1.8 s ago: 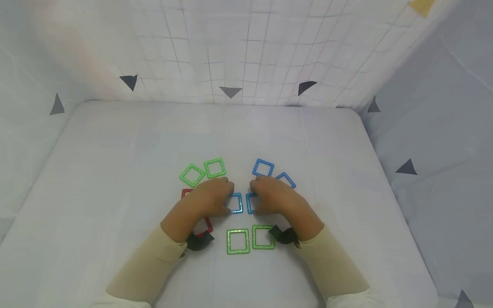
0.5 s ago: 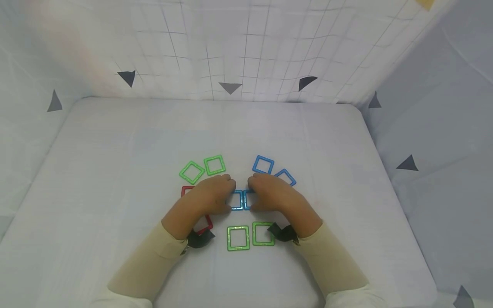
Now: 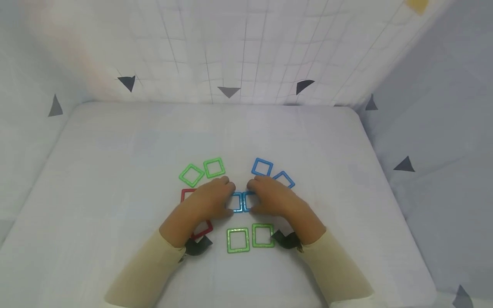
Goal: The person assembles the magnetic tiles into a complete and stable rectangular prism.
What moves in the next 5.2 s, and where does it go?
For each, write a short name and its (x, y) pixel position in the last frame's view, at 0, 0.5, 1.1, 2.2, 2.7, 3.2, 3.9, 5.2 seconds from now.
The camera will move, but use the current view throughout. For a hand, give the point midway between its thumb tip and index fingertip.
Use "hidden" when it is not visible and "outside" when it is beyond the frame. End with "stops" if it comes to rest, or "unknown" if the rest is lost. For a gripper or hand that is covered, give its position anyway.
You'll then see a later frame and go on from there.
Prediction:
red square magnetic tile: (190, 196) (190, 196) (190, 196) (197, 198) (203, 195) (209, 193) (216, 192) (221, 198)
left hand: (237, 204) (221, 200) (208, 200) (212, 199) (219, 195) (222, 192) (224, 190) (228, 196)

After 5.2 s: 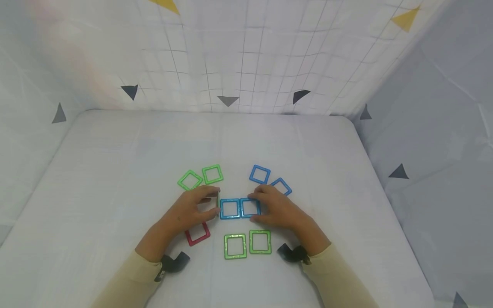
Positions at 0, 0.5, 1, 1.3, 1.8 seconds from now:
right hand: (254, 208) (254, 209) (252, 212) (249, 222) (243, 236)

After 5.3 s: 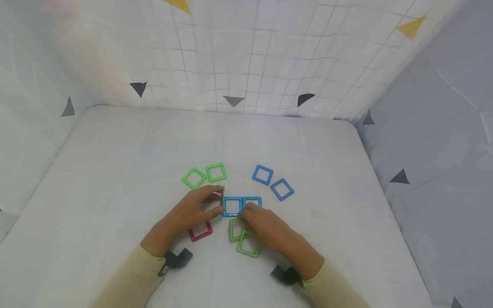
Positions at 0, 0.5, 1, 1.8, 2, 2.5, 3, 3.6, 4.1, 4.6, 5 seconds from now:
green square magnetic tile: (240, 229) (237, 221) (236, 216) (233, 214) stops
green square magnetic tile: (250, 244) (244, 235) (243, 229) (244, 227) (243, 227) (243, 226) (243, 226) (243, 226) (244, 228) (247, 231) (249, 231)
right hand: (244, 223) (245, 216) (245, 213) (242, 213) (241, 213) (240, 213) (242, 213) (253, 220) stops

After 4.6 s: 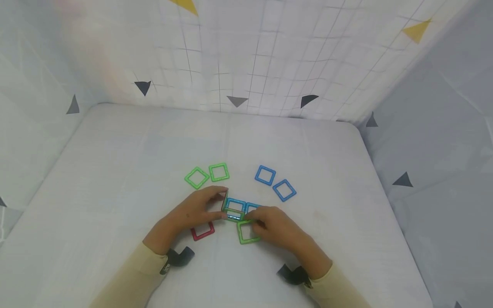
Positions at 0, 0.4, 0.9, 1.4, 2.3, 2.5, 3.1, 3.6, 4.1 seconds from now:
green square magnetic tile: (249, 231) (251, 231) (254, 228) (259, 228) (259, 218) stops
right hand: (253, 224) (255, 224) (261, 221) (268, 224) (270, 218) (269, 217) (265, 214) stops

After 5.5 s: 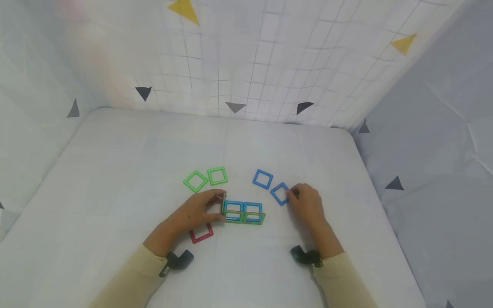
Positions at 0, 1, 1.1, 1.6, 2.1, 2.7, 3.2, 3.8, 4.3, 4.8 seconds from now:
dark blue square magnetic tile: (281, 193) (270, 197) (267, 197) (259, 198) (253, 198) (245, 197) (238, 197) stops
right hand: (295, 192) (280, 194) (277, 195) (269, 199) (262, 199) (254, 197) (247, 197) (242, 196) (264, 180) (274, 178)

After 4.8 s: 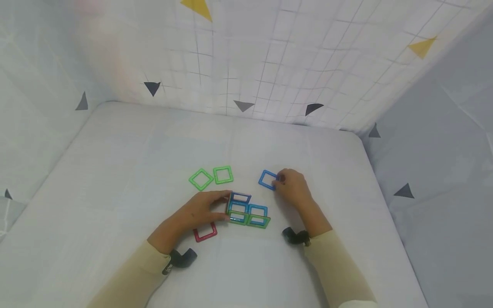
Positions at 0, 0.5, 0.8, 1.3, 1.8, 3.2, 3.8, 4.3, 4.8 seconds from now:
dark blue square magnetic tile: (269, 180) (270, 178) (271, 180) (271, 183) (273, 189) (271, 202) (264, 201) (261, 201) (260, 201)
right hand: (280, 180) (281, 178) (284, 177) (283, 181) (284, 190) (282, 202) (276, 202) (272, 202) (271, 202)

